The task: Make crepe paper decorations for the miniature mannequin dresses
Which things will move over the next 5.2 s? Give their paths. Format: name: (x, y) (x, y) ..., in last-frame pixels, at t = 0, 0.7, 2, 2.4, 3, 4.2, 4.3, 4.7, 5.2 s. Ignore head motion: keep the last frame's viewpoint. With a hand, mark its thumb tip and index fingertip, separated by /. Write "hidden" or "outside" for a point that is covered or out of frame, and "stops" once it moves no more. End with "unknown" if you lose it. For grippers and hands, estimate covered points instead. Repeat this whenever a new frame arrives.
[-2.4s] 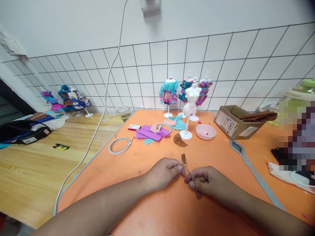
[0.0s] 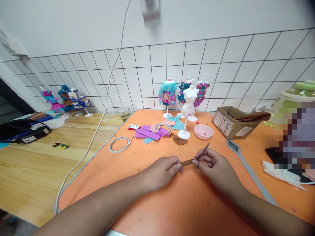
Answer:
small metal scissors: (202, 155) (189, 179) (189, 178) (189, 178) (190, 175) (192, 176) (192, 176) (193, 174) (197, 177)
folded brown crepe paper strip: (187, 163) (184, 157) (186, 163) (186, 162) (184, 160) (180, 156) (180, 156) (182, 158) (180, 165)
left hand: (181, 165)/(180, 174) (181, 162)/(182, 170) (179, 169)/(181, 175) (180, 168)/(181, 175) (182, 165)/(182, 174) (185, 167)/(182, 176) (186, 167)/(182, 176) (183, 165)/(179, 148) (188, 173)/(187, 170)
right hand: (192, 160)/(197, 159) (185, 186)/(189, 187) (183, 185)/(189, 190) (184, 185)/(189, 191) (187, 185)/(188, 187) (194, 192)/(191, 192) (193, 191)/(191, 191) (193, 184)/(187, 185) (204, 190)/(191, 191)

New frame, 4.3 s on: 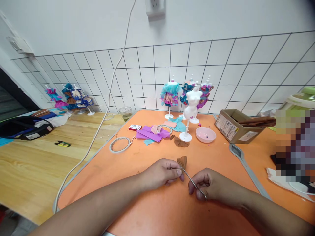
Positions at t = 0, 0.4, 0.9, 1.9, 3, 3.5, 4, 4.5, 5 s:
small metal scissors: (193, 182) (194, 179) (198, 183) (202, 165) (198, 165) (198, 164) (198, 162) stops
folded brown crepe paper strip: (182, 162) (183, 163) (181, 171) (171, 143) stops
large purple crepe paper sheet: (150, 136) (150, 136) (150, 136) (150, 136) (149, 136) (146, 134) (149, 138) (179, 180) (183, 180)
left hand: (187, 172)/(183, 181) (183, 169)/(180, 151) (189, 178)/(188, 174) (166, 155)/(174, 150) (152, 146)/(154, 137) (143, 131)/(143, 135) (149, 137)/(146, 120) (170, 167)/(173, 168) (171, 188)/(180, 165)
right hand: (194, 197)/(191, 197) (194, 190)/(188, 190) (205, 198)/(191, 197) (204, 176)/(204, 176) (195, 168)/(189, 167) (158, 139)/(157, 138) (165, 132)/(164, 134) (195, 163)/(192, 165) (198, 168)/(194, 170)

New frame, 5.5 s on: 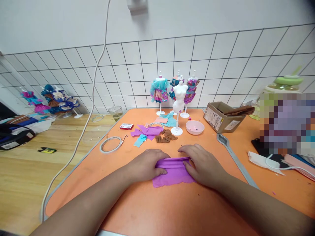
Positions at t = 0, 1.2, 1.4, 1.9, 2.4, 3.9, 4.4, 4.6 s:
small metal scissors: (185, 151) (185, 151) (185, 151) (185, 151) (185, 151) (190, 156) stops
large purple crepe paper sheet: (172, 172) (171, 165) (170, 165) (170, 169) (175, 171) (164, 151) (161, 158) (156, 160)
left hand: (164, 173)/(171, 162) (161, 160)/(162, 159) (158, 162)/(161, 162) (154, 171)/(169, 164) (172, 174)/(171, 170) (171, 163)/(166, 154) (164, 153)/(165, 155) (165, 157)/(164, 157)
right hand: (189, 162)/(181, 156) (184, 166)/(180, 163) (187, 164)/(184, 166) (193, 168)/(187, 171) (191, 175)/(182, 175) (198, 160)/(197, 164) (198, 162)/(194, 162) (189, 162)/(191, 166)

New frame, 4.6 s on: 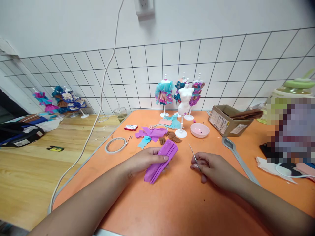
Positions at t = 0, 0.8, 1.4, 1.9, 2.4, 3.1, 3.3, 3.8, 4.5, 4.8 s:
small metal scissors: (196, 161) (192, 176) (189, 195) (189, 196) (190, 194) (190, 187) (190, 187) (188, 187) (190, 191) (188, 189)
large purple crepe paper sheet: (161, 161) (160, 166) (164, 176) (165, 175) (167, 176) (167, 175) (167, 173) (166, 174) stops
left hand: (170, 159)/(169, 159) (171, 165)/(169, 164) (175, 176)/(172, 178) (177, 177)/(172, 174) (178, 179)/(174, 176) (178, 176)/(173, 174) (179, 170)/(172, 173) (178, 172)/(172, 173) (178, 174)/(175, 178) (177, 175)/(174, 178)
right hand: (194, 165)/(196, 169) (190, 184)/(189, 186) (187, 207)/(190, 207) (186, 206)/(189, 207) (187, 202)/(192, 206) (186, 196)/(193, 202) (186, 196)/(191, 201) (185, 197)/(191, 203) (185, 198)/(189, 202) (185, 199)/(187, 201)

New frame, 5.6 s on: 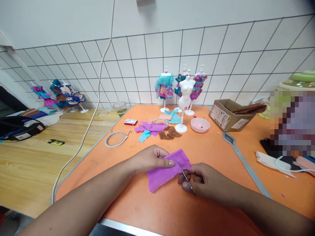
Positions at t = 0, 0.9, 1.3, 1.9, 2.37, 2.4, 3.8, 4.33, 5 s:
small metal scissors: (186, 178) (183, 179) (182, 180) (181, 179) (182, 182) (182, 182) (188, 162) (186, 168) (194, 158)
large purple crepe paper sheet: (167, 170) (165, 177) (165, 180) (164, 182) (163, 184) (163, 183) (140, 129) (141, 127) (141, 127)
narrow purple crepe paper strip: hidden hidden hidden hidden hidden hidden (178, 148) (178, 151) (156, 143)
left hand: (177, 165)/(171, 170) (176, 170)/(175, 176) (177, 174)/(173, 179) (177, 178)/(173, 182) (177, 180)/(175, 183) (177, 180)/(176, 183) (152, 138)/(151, 132) (177, 160)/(179, 146) (152, 146)/(157, 141)
right hand: (182, 187)/(183, 189) (180, 191)/(186, 192) (179, 195)/(186, 193) (180, 194)/(187, 194) (179, 195)/(187, 197) (179, 196)/(187, 198) (185, 164)/(181, 157) (184, 175)/(178, 155) (198, 166)/(197, 162)

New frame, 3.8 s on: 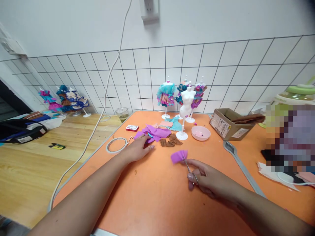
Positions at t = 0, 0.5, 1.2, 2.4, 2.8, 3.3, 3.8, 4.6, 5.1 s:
small metal scissors: (190, 171) (188, 178) (196, 168) (194, 156) (194, 156) (194, 156) (198, 162) (195, 163) (189, 198)
narrow purple crepe paper strip: (179, 157) (179, 160) (158, 150) (179, 173) (181, 175) (177, 167) (166, 162) (165, 163) (169, 169)
left hand: (154, 145)/(153, 138) (179, 169)/(180, 155) (154, 153)/(158, 149) (180, 178)/(181, 168) (177, 185)/(162, 179) (162, 179)/(167, 182) (171, 160)/(164, 166) (174, 162)/(175, 161) (179, 171)/(183, 160)
right hand: (187, 173)/(182, 166) (185, 186)/(180, 164) (199, 176)/(198, 172) (186, 174)/(187, 173) (196, 165)/(200, 168) (195, 161)/(195, 163) (207, 167)/(207, 171) (193, 170)/(195, 169) (190, 216)/(191, 205)

